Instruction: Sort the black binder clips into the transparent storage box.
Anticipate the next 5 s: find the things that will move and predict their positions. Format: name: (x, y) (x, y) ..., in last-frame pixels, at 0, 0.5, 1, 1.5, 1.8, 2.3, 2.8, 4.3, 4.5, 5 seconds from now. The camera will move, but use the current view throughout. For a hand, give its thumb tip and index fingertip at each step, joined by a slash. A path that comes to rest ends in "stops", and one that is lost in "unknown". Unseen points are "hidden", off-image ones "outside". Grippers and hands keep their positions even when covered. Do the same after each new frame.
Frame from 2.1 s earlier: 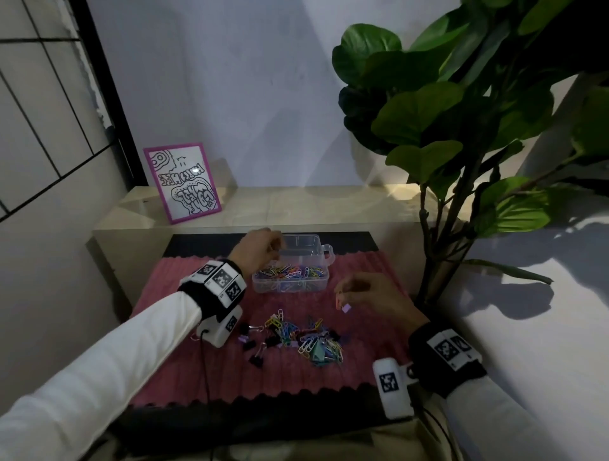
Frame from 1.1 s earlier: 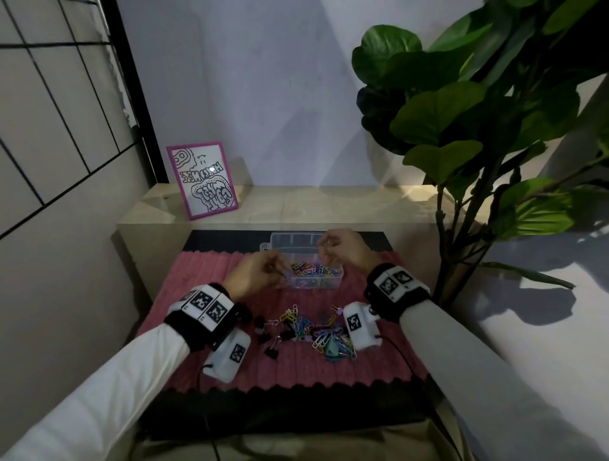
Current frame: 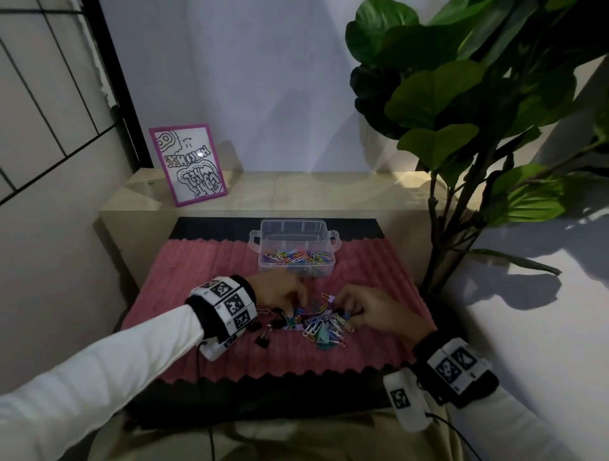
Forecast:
light-colored paper clip: hidden (290, 292) (281, 291) (281, 260) hidden hidden hidden hidden hidden hidden
white paper clips: hidden hidden hidden hidden (351, 335) (349, 319) (351, 304) hidden hidden hidden
left hand: (291, 313)/(301, 306) (292, 295)/(294, 291) (277, 287)/(281, 287) (274, 257)/(279, 256) (280, 233)/(287, 234) (276, 235)/(285, 238) (301, 275)/(303, 275) (294, 294)/(299, 290) (292, 310)/(300, 294) (286, 250)/(291, 244)
right hand: (343, 328)/(336, 306) (345, 306)/(344, 291) (315, 240)/(313, 238) (329, 269)/(323, 270) (347, 323)/(347, 312) (349, 331)/(349, 325) (353, 305)/(353, 301) (324, 251)/(316, 249) (345, 302)/(338, 298) (343, 327)/(341, 317)

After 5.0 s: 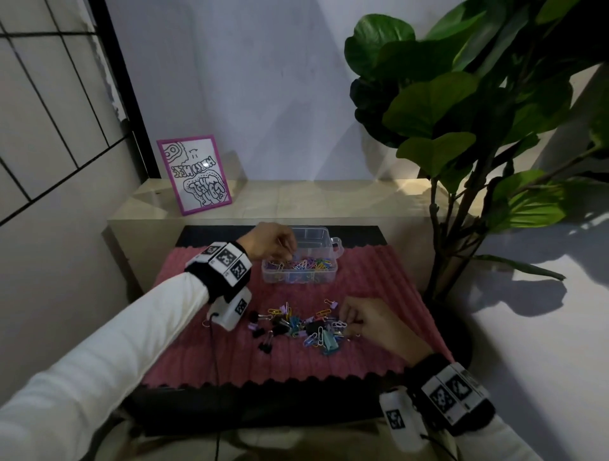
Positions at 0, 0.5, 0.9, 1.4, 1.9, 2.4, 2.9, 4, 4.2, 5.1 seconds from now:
white paper clip: (343, 327) (348, 305) (320, 250) hidden hidden hidden hidden hidden hidden hidden
yellow paper clips: hidden (275, 312) (275, 312) (278, 309) (282, 305) (283, 294) (288, 280) (288, 263) (289, 243) hidden
light blue paper clip: hidden hidden hidden hidden hidden (332, 298) (330, 299) (333, 297) (331, 298) (316, 247)
left hand: (289, 257)/(294, 251) (283, 247)/(293, 249) (267, 297)/(280, 295) (277, 316)/(292, 314) (280, 309)/(282, 304) (285, 294)/(286, 290) (292, 277)/(294, 277) (285, 266)/(288, 264) (284, 243)/(287, 242) (273, 307)/(284, 304)
right hand: (346, 333)/(343, 323) (352, 311)/(353, 305) (323, 254)/(323, 250) (335, 320)/(322, 308) (335, 318)/(336, 314) (333, 303)/(333, 297) (332, 303)/(333, 299) (337, 296)/(334, 294) (336, 298)/(331, 295) (320, 249)/(315, 246)

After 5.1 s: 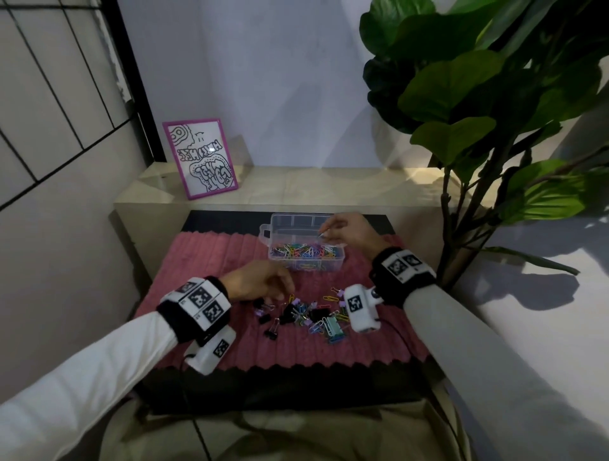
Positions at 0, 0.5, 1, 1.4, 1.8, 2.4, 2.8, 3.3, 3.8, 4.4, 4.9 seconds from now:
bunch of blue and white paper clips: hidden hidden hidden hidden hidden hidden hidden (284, 307) (270, 309) (271, 317) (276, 313)
left hand: (279, 294)/(291, 291) (318, 330)/(330, 309) (280, 299)/(298, 289) (298, 326)/(308, 321) (296, 327)/(307, 304) (300, 317)/(299, 303) (279, 296)/(278, 292) (289, 285)/(311, 281) (275, 280)/(297, 280) (266, 281)/(300, 288) (288, 290)/(305, 292)
right hand: (328, 237)/(323, 233) (346, 292)/(338, 293) (347, 328)/(338, 306) (348, 322)/(339, 306) (350, 324)/(350, 316) (351, 312)/(342, 312) (312, 332)/(312, 325) (309, 287)/(312, 286) (341, 328)/(338, 320) (354, 306)/(351, 306) (332, 283)/(323, 281)

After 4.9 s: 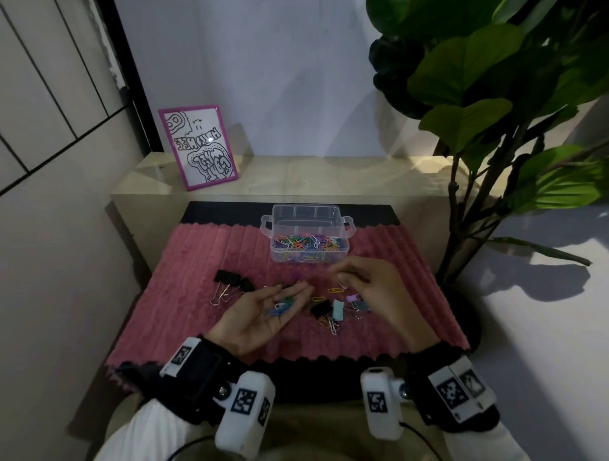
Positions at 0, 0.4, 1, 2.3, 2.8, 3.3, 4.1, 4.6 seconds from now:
bunch of green and orange paper clips: hidden hidden hidden (276, 291) (267, 292) (264, 305) (254, 301) (243, 302)
left hand: (292, 283)/(310, 285) (269, 253)/(271, 254) (273, 224)/(298, 226) (286, 268)/(306, 265) (277, 270)/(295, 263) (276, 289)/(295, 277) (255, 272)/(282, 274) (251, 277)/(275, 270)
right hand: (337, 276)/(327, 273) (339, 278)/(336, 277) (303, 308)/(310, 284) (301, 265)/(295, 262) (327, 343)/(319, 325) (323, 295)/(321, 285) (331, 321)/(320, 319) (317, 276)/(315, 270)

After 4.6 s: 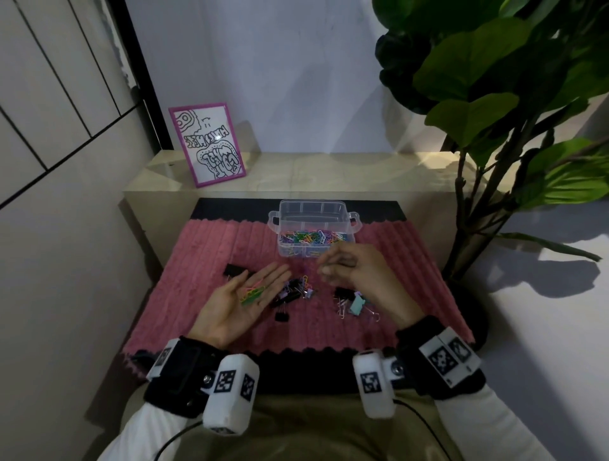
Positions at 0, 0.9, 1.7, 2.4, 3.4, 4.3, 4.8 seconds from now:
left hand: (259, 270)/(282, 265) (304, 211)/(308, 214) (303, 275)/(312, 271) (306, 292)/(306, 284) (293, 260)/(298, 259) (277, 224)/(295, 219) (300, 294)/(305, 280)
right hand: (323, 270)/(321, 265) (374, 290)/(366, 286) (372, 300)/(370, 289) (376, 292)/(377, 288) (343, 245)/(339, 241) (372, 310)/(371, 304) (356, 262)/(354, 254)

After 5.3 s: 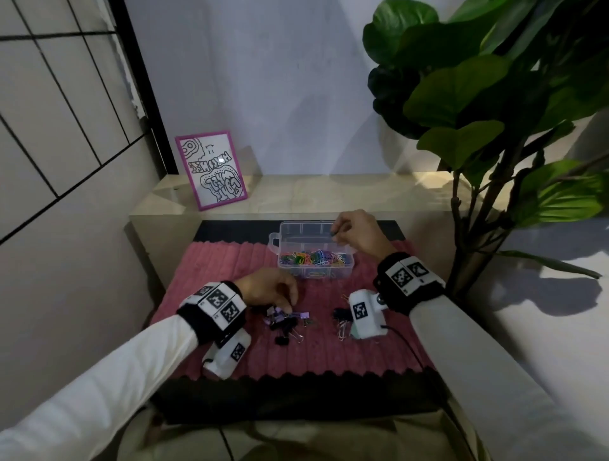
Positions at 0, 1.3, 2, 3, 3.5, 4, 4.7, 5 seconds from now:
left hand: (291, 311)/(294, 304) (266, 304)/(269, 294) (268, 299)/(267, 290) (287, 316)/(297, 309) (279, 292)/(288, 288) (277, 293)/(291, 293) (285, 298)/(292, 298) (280, 318)/(287, 316)
right hand: (338, 239)/(333, 235) (295, 315)/(293, 310) (294, 315)/(289, 311) (330, 310)/(332, 307) (338, 244)/(336, 243) (342, 262)/(331, 257) (324, 323)/(324, 320) (348, 294)/(350, 289)

